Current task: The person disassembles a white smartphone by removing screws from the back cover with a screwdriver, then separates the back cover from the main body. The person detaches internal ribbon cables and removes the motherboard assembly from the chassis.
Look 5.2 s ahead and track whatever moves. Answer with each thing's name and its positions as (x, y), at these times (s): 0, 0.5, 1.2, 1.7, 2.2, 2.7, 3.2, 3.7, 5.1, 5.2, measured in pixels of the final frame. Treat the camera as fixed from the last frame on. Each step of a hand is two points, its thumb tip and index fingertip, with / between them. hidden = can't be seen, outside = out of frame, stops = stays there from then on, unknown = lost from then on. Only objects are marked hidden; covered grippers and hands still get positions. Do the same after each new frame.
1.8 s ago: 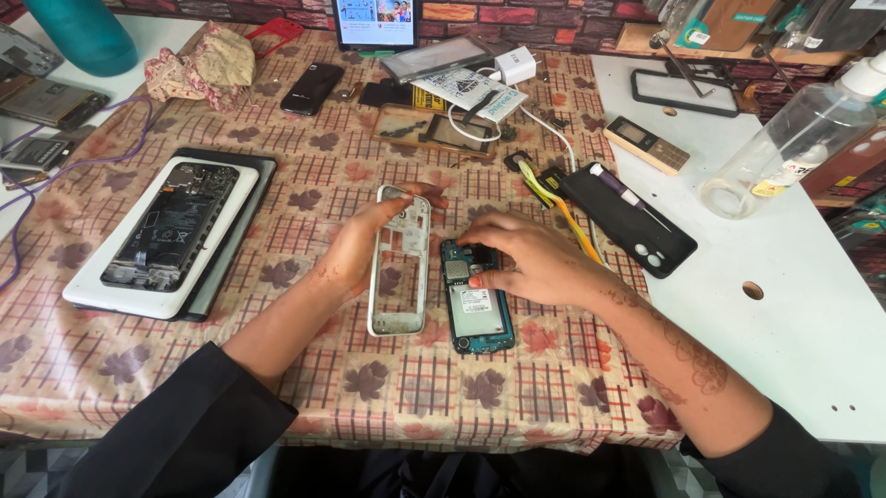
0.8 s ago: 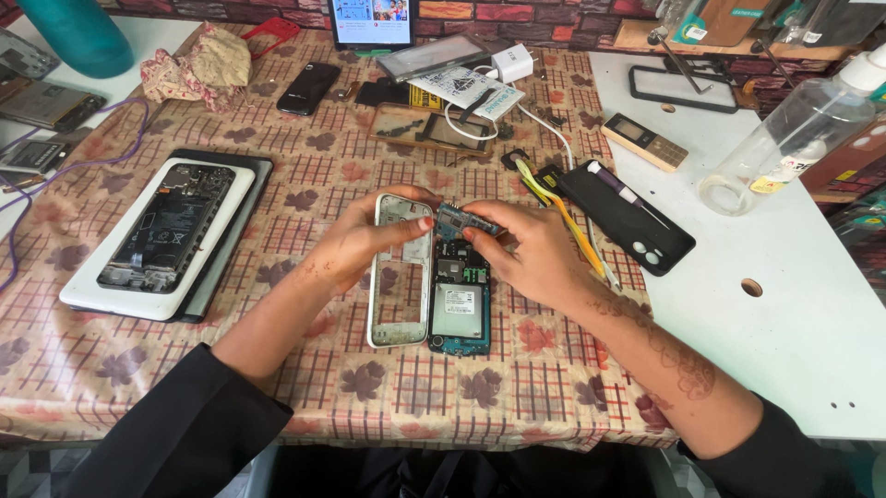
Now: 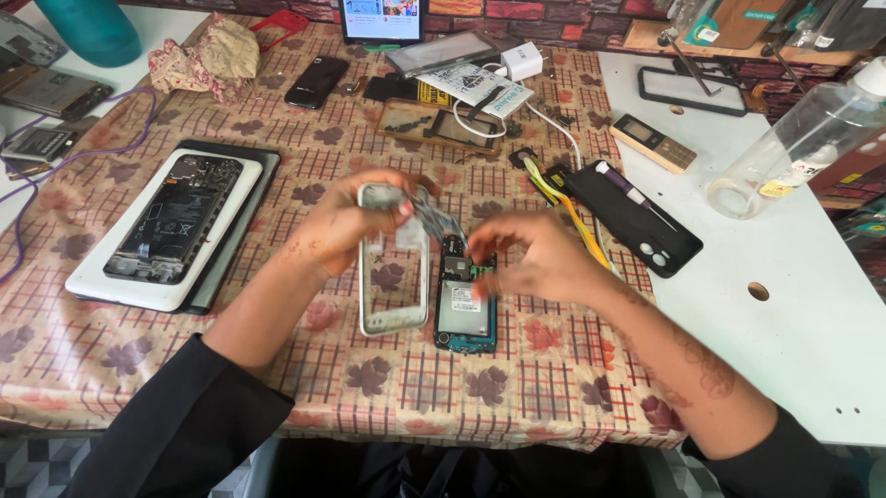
white phone frame: (393, 260) (391, 245) (390, 239) (390, 239) (391, 240) (391, 239) (392, 239) (392, 241) (403, 265) (404, 267)
black phone chassis: (467, 293) (467, 271) (463, 252) (463, 252) (463, 254) (464, 254) (466, 259) (462, 247) stops
blue motherboard: (435, 217) (423, 186) (413, 177) (415, 177) (416, 178) (413, 177) (414, 179) (418, 178) (448, 216) (452, 219)
teal flex cable board: (472, 343) (471, 316) (477, 294) (478, 292) (477, 294) (454, 322) (453, 324) (454, 314) (526, 331) (526, 331)
left hand: (401, 227)/(410, 195) (392, 187)/(389, 175) (386, 180)/(382, 171) (387, 178)/(382, 167) (387, 181)/(383, 171) (384, 180)/(381, 168) (387, 180)/(382, 171) (387, 179)/(385, 169) (412, 209)/(415, 197) (417, 213)/(420, 205)
right hand: (471, 306)/(465, 258) (488, 333)/(482, 308) (488, 320)/(469, 281) (498, 311)/(482, 221) (495, 306)/(487, 233) (487, 268)/(488, 239) (483, 322)/(472, 252) (489, 305)/(475, 285) (478, 251)/(477, 196) (479, 241)/(476, 197)

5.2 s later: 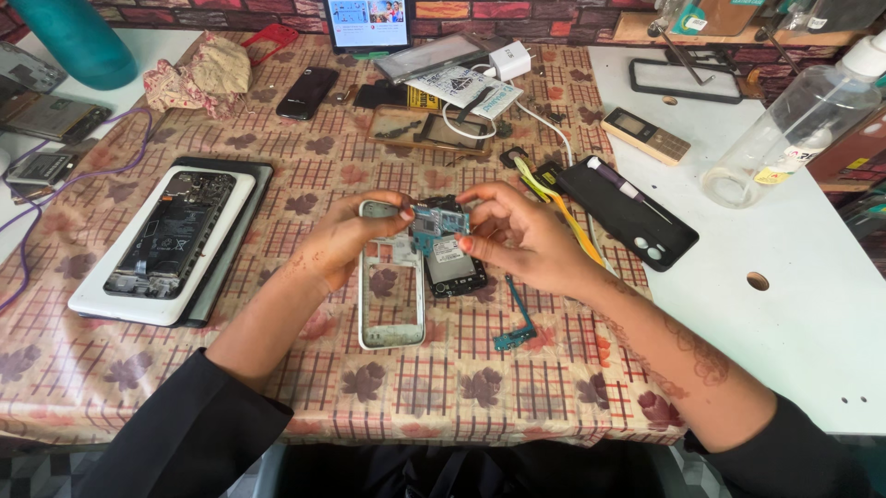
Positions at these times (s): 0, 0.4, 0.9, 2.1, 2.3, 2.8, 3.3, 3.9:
white phone frame: (392, 274) (400, 276) (337, 257) (299, 289) stops
black phone chassis: (450, 250) (450, 250) (446, 250) (449, 200) (438, 195) stops
blue motherboard: (439, 224) (508, 240) (435, 218) (468, 169) (461, 197) (453, 240) (467, 266) (466, 282)
teal flex cable board: (518, 332) (518, 332) (518, 332) (476, 288) (468, 284) stops
yellow toothbrush: (559, 205) (559, 205) (559, 205) (559, 205) (559, 205) (558, 207) (556, 209) (495, 204)
left hand: (404, 220)/(408, 212) (411, 205)/(414, 216) (357, 198)/(367, 192) (439, 291)/(441, 252) (447, 277)/(433, 250) (433, 261)/(438, 250) (450, 283)/(454, 265) (448, 287)/(453, 267)
right hand: (466, 245)/(462, 201) (520, 200)/(505, 206) (467, 288)/(450, 212) (465, 260)/(485, 164) (469, 231)/(476, 186) (524, 176)/(509, 153) (546, 217)/(554, 194) (595, 143)/(645, 92)

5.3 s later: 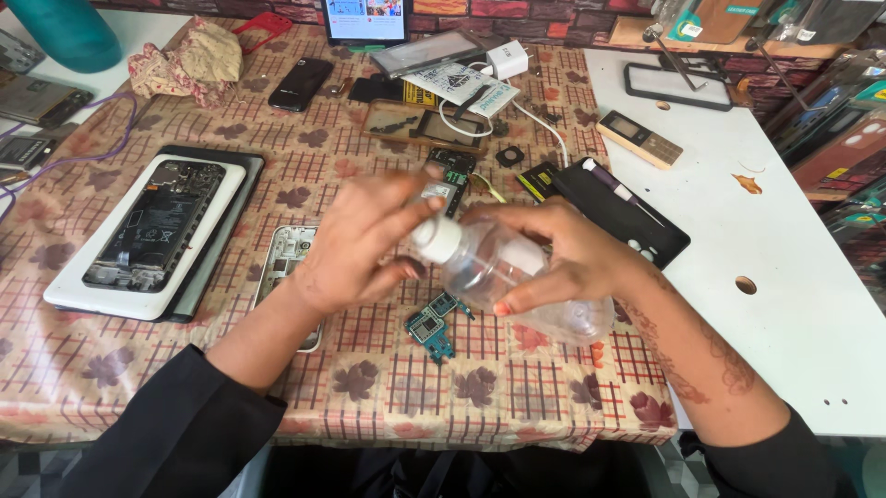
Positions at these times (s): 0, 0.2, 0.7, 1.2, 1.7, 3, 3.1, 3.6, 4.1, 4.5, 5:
clear plastic spray bottle: (526, 281) (523, 292) (518, 290) (540, 243) (535, 212) (503, 206) (505, 202) (504, 211) stops
white spray cap: (435, 237) (425, 266) (439, 219) (452, 177) (534, 102) (460, 58) (450, 38) (499, 74) (506, 88) (510, 99) (511, 99)
left hand: (430, 275)/(428, 204) (444, 294)/(432, 238) (434, 261)/(410, 246) (471, 215)/(457, 160) (542, 155)/(559, 54) (494, 114)/(494, 31) (473, 86)/outside (499, 124)/(498, 54) (504, 139)/(505, 70) (504, 144)/(511, 76) (500, 145)/(506, 76)
right hand: (506, 314)/(464, 224) (497, 332)/(452, 240) (491, 329)/(447, 234) (504, 269)/(485, 172) (528, 236)/(518, 149) (477, 251)/(510, 135) (477, 251)/(513, 134) (479, 246)/(506, 140) (477, 256)/(511, 140) stops

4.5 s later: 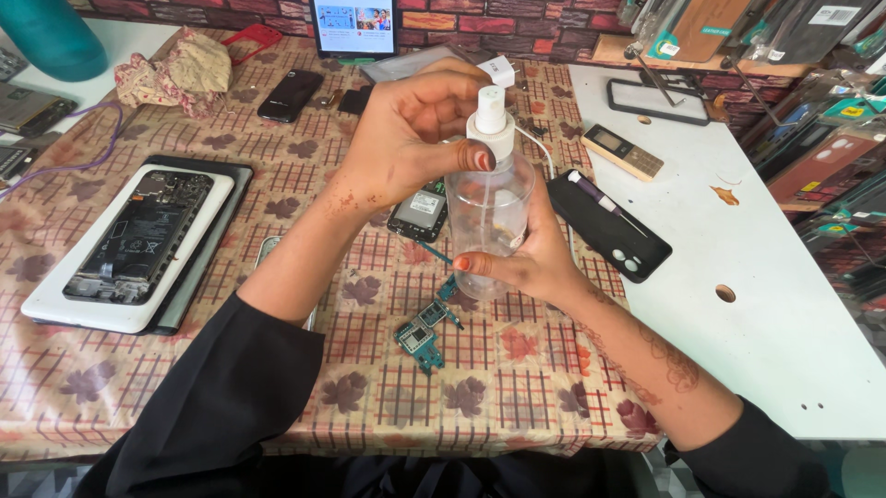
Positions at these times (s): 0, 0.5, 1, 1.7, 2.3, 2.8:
clear plastic spray bottle: (490, 223) (489, 225) (494, 225) (485, 230) (527, 186) (523, 191)
white spray cap: (490, 122) (489, 121) (500, 123) (487, 131) (522, 109) (496, 118)
left hand: (487, 160)/(494, 96) (484, 162)/(489, 96) (500, 155)/(504, 105) (482, 174)/(491, 93) (522, 168)/(500, 96) (529, 143)/(530, 102)
right hand: (463, 266)/(499, 154) (461, 270)/(498, 155) (464, 268)/(503, 157) (458, 272)/(495, 159) (486, 215)/(575, 141) (483, 224)/(554, 133)

